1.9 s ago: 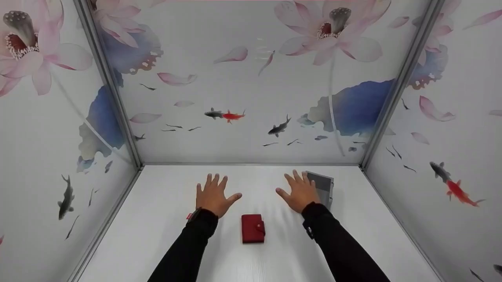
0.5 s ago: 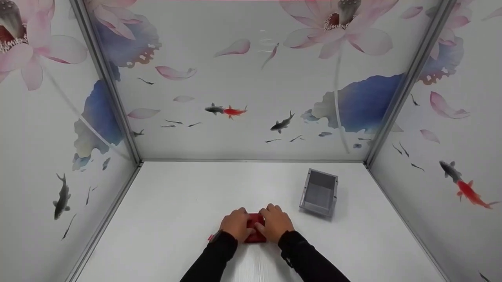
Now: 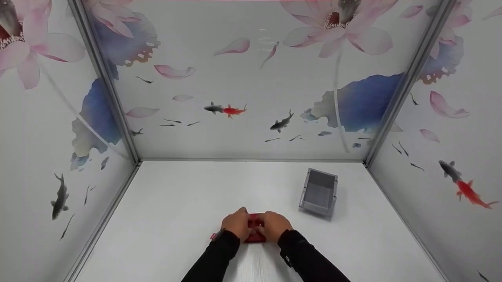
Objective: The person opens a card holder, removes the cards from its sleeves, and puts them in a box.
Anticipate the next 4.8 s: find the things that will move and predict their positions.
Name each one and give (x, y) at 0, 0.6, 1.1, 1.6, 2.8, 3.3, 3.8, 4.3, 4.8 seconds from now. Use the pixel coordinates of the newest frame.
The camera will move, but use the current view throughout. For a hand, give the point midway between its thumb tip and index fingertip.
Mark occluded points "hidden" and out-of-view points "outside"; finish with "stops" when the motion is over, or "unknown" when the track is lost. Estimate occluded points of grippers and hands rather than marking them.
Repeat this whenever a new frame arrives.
left hand: (255, 227) (254, 224) (255, 227) (255, 228) (255, 227) (256, 226) (257, 228) (266, 231) (262, 214)
right hand: (261, 226) (260, 225) (266, 224) (268, 227) (272, 227) (278, 225) (273, 228) stops

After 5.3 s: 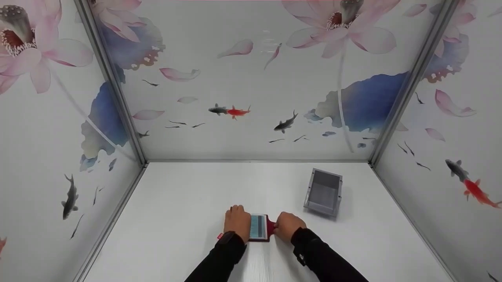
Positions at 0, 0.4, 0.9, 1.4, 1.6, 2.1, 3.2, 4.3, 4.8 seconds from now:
left hand: (248, 220) (258, 230) (256, 231) (255, 229) (254, 225) (252, 221) (244, 232) stops
right hand: (280, 230) (280, 230) (281, 231) (281, 232) (281, 231) (281, 231) (282, 231) (267, 222) (258, 224)

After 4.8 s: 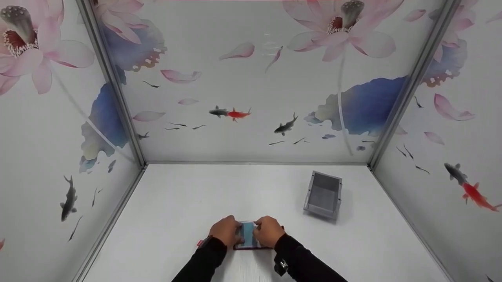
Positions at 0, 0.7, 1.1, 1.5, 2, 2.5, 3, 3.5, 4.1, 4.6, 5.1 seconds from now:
teal card with black stripe: (247, 233) (248, 234) (250, 233) (249, 233) (250, 233) (255, 232) (263, 228) (280, 217) (315, 205) (325, 196) (323, 192)
right hand: (258, 227) (257, 233) (260, 234) (263, 234) (263, 234) (268, 234) (273, 228) (290, 218) (323, 207) (333, 199) (328, 194)

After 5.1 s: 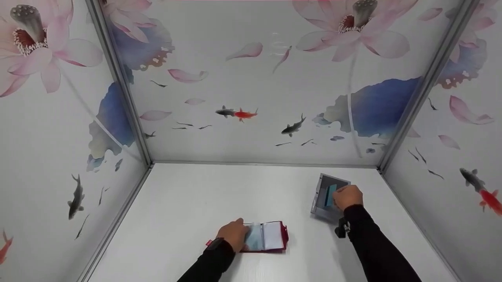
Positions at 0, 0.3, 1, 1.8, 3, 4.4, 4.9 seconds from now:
teal card with black stripe: (331, 196) (328, 197) (325, 199) (322, 201) stops
right hand: (336, 197) (335, 199) (334, 197) (332, 201) (328, 200) (266, 234) (263, 242)

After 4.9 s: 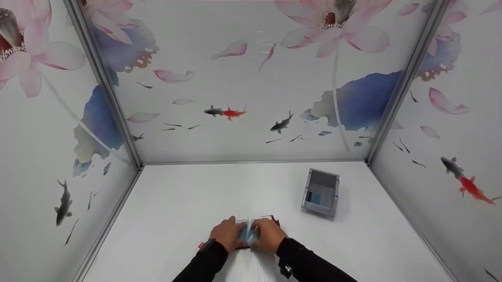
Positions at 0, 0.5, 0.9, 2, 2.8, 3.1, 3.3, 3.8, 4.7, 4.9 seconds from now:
right hand: (255, 238) (256, 233) (256, 229) (264, 230) (271, 233) (268, 230) (262, 230) (256, 231) (261, 238) (260, 237)

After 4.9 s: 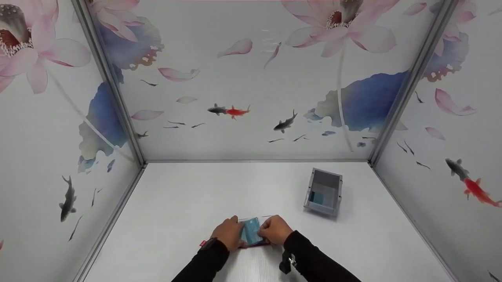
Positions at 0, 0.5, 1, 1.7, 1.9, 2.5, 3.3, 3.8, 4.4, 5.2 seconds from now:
teal card: (253, 230) (259, 227) (278, 212) (317, 192) (321, 191) (323, 189) (318, 192) stops
right hand: (263, 236) (269, 231) (286, 215) (324, 195) (329, 194) (328, 191) (326, 194) stops

